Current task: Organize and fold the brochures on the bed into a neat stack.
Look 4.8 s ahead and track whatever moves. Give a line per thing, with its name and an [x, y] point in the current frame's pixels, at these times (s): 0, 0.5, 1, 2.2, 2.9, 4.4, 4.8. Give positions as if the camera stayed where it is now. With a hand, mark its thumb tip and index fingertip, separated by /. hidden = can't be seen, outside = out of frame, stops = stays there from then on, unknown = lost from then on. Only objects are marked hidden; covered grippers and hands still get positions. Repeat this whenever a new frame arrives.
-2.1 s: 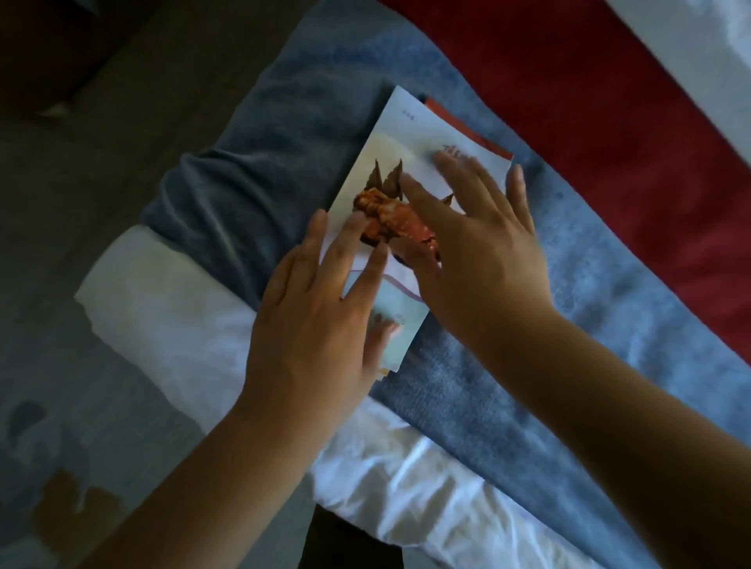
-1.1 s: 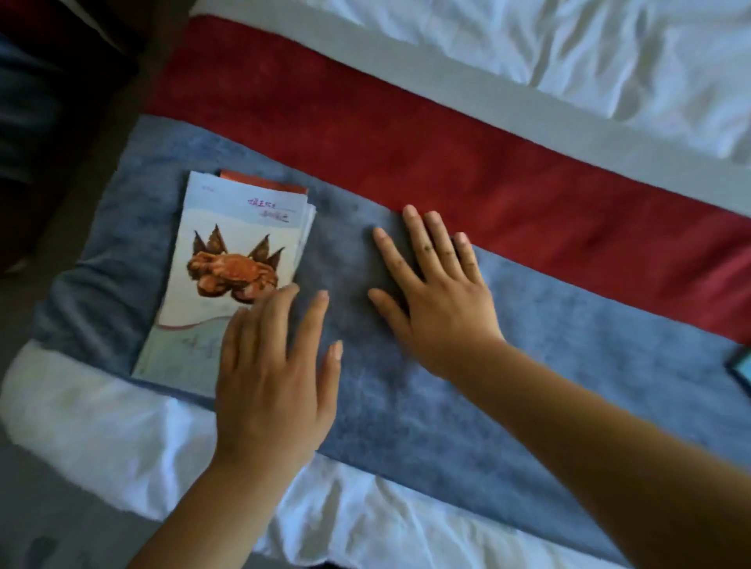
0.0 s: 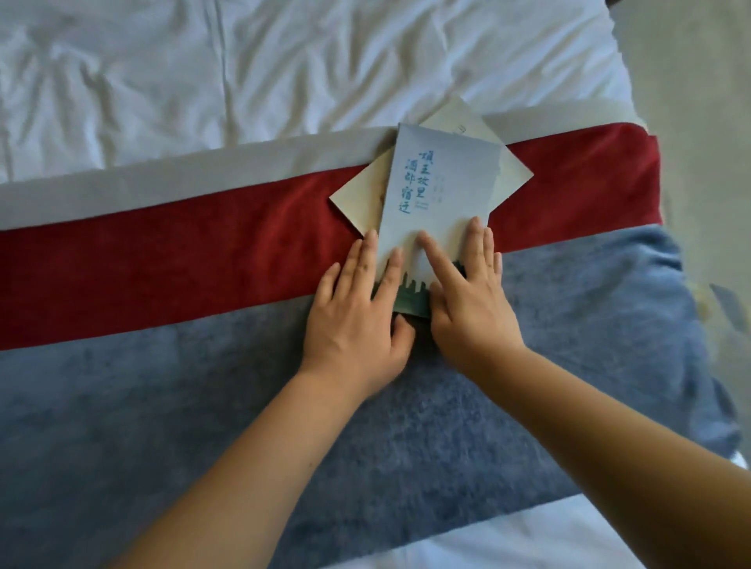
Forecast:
pale blue booklet with teal skyline: [432, 221] [226, 272] [214, 263] [126, 361] [129, 356] [130, 361] [141, 358]
cream booklet with food illustration: [499, 170] [499, 170] [447, 181] [244, 342] [259, 332] [222, 352] [220, 346]
left hand: [403, 316]/[392, 249] [195, 367]/[164, 318] [256, 341]/[191, 265] [150, 445]/[102, 391] [133, 436]/[104, 388] [158, 437]/[92, 393] [151, 438]/[100, 390]
right hand: [435, 286]/[427, 226] [245, 354]/[221, 278] [350, 247]/[342, 177] [212, 494]/[186, 428] [230, 394]/[269, 315] [204, 417]/[241, 349] [193, 408]/[218, 342]

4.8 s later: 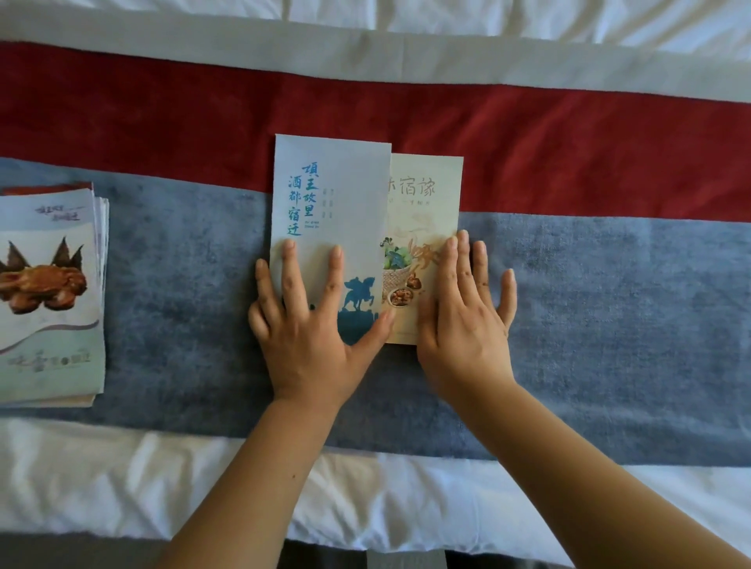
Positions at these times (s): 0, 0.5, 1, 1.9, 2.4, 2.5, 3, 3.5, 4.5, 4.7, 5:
stack of leaflets with crab cover: [47, 296] [47, 296] [47, 296] [47, 296] [47, 296] [47, 296] [47, 296] [105, 388] [141, 379] [197, 333] [286, 201]
pale blue booklet with teal skyline: [330, 239] [319, 234] [123, 235] [26, 291] [43, 282] [54, 279] [38, 284] [28, 268] [55, 272] [114, 219] [227, 11]
cream booklet with food illustration: [417, 246] [379, 194] [182, 200] [67, 249] [81, 232] [93, 230] [76, 232] [41, 200] [81, 212] [149, 166] outside
left hand: [384, 307]/[333, 252] [320, 300]/[319, 258] [116, 304]/[106, 269] [19, 329]/outside [52, 354]/[4, 277] [58, 350]/[15, 273] [27, 332]/outside [35, 286]/outside [41, 285]/outside [90, 236]/[55, 194] outside
right hand: [430, 290]/[460, 236] [368, 283]/[382, 233] [190, 294]/[197, 240] [83, 355]/[100, 280] [83, 360]/[63, 258] [97, 359]/[72, 260] [57, 314]/[113, 246] [46, 279]/[52, 209] [68, 274]/[85, 226] [149, 223]/[144, 181] outside

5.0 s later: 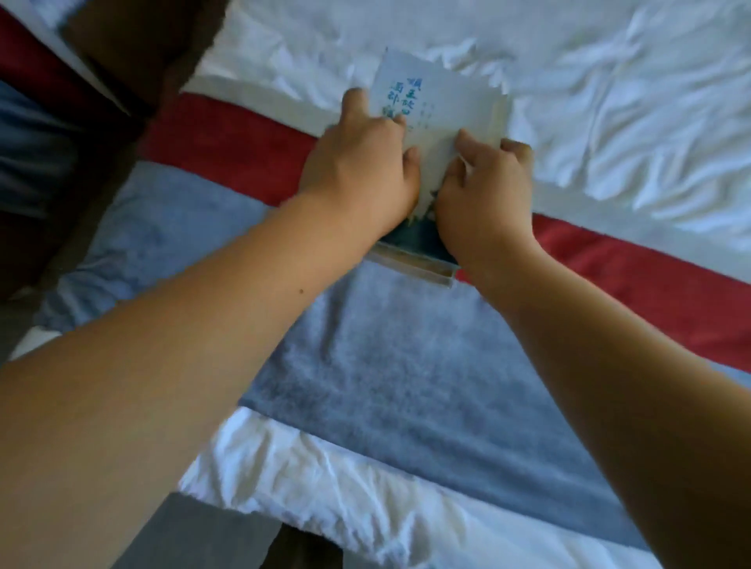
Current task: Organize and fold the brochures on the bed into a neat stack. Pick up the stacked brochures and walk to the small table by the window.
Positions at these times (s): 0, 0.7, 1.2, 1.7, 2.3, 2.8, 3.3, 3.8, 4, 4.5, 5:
stack of leaflets with crab cover: [413, 266] hidden hidden hidden hidden hidden hidden hidden hidden hidden outside
pale blue booklet with teal skyline: [429, 158] hidden hidden hidden hidden hidden hidden hidden hidden hidden outside

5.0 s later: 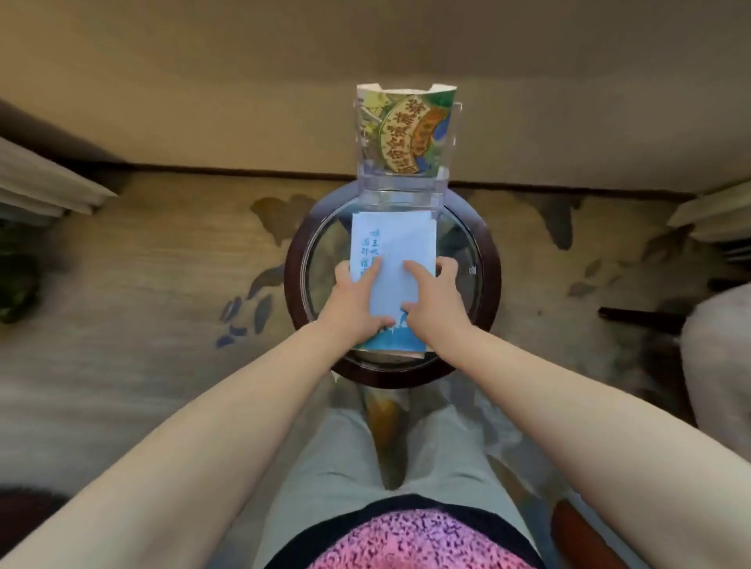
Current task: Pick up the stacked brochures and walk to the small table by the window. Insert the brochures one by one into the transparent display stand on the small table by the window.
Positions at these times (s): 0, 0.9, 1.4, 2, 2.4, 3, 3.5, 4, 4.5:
stack of leaflets with crab cover: [393, 353] [384, 251] [384, 296] stops
pale blue booklet with teal skyline: [393, 279] [387, 305] [387, 307] [385, 307] [392, 292] [400, 154] [409, 145] [401, 168] [404, 166]
left hand: [393, 323]/[372, 257] [381, 335]/[373, 282] [376, 334]/[375, 283] [367, 290]/[347, 248] [367, 278]/[372, 258] [361, 107]/[359, 100] [369, 100]/[376, 92] [370, 133]/[377, 123] [383, 156]/[384, 95]
right hand: [408, 308]/[410, 265] [399, 318]/[398, 279] [399, 312]/[400, 280] [403, 296]/[425, 245] [426, 281]/[405, 246] [453, 124]/[436, 108] [462, 116]/[442, 104] [438, 155]/[419, 119] [432, 170]/[415, 102]

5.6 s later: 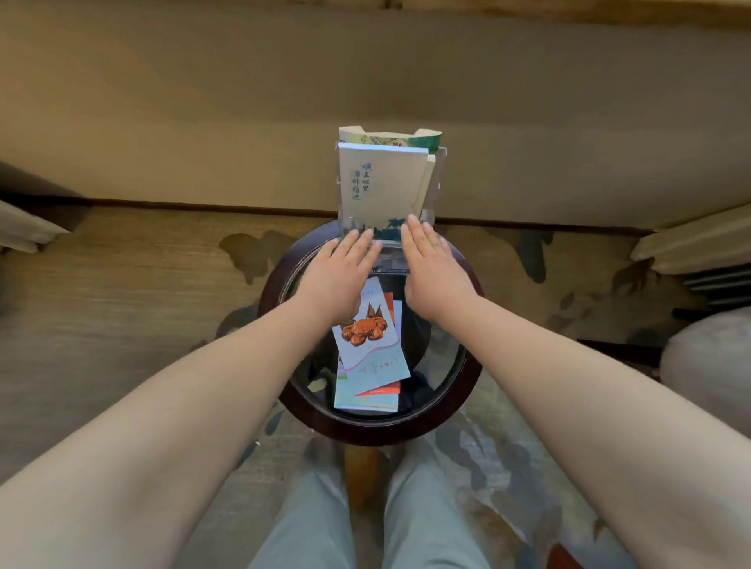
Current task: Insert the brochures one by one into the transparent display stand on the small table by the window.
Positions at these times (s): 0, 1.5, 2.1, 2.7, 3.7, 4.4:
stack of leaflets with crab cover: [368, 348] [383, 353] [392, 342] [391, 349] [404, 211] [400, 231]
left hand: [357, 285]/[376, 236] [369, 361]/[347, 347] [380, 331]/[374, 312] [371, 333]/[375, 323] [368, 187]/[381, 175] [373, 230]/[386, 203]
right hand: [414, 278]/[407, 220] [396, 366]/[408, 358] [410, 353]/[413, 330] [406, 343]/[397, 326] [429, 208]/[412, 180] [408, 230]/[398, 203]

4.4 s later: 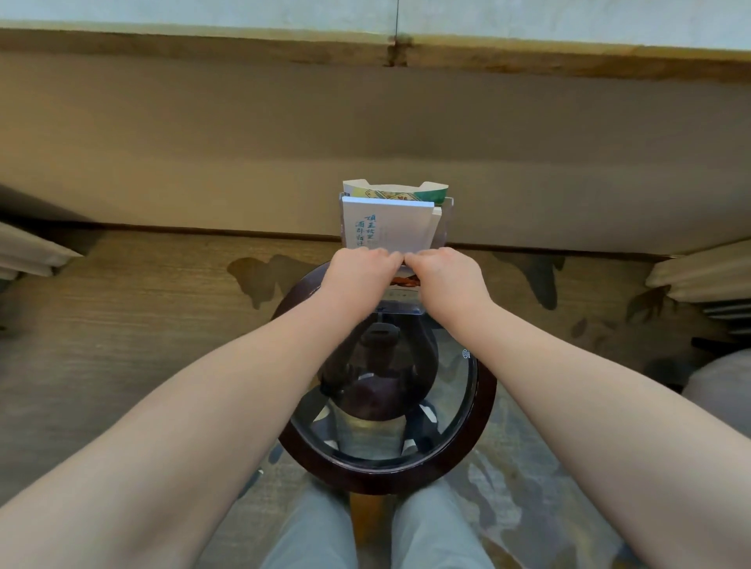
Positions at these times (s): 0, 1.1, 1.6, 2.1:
left hand: [376, 280]/[390, 252] [366, 288]/[337, 231] [369, 272]/[335, 212] [372, 277]/[354, 220]
right hand: [412, 282]/[402, 254] [422, 289]/[425, 230] [421, 289]/[453, 228] [425, 285]/[447, 230]

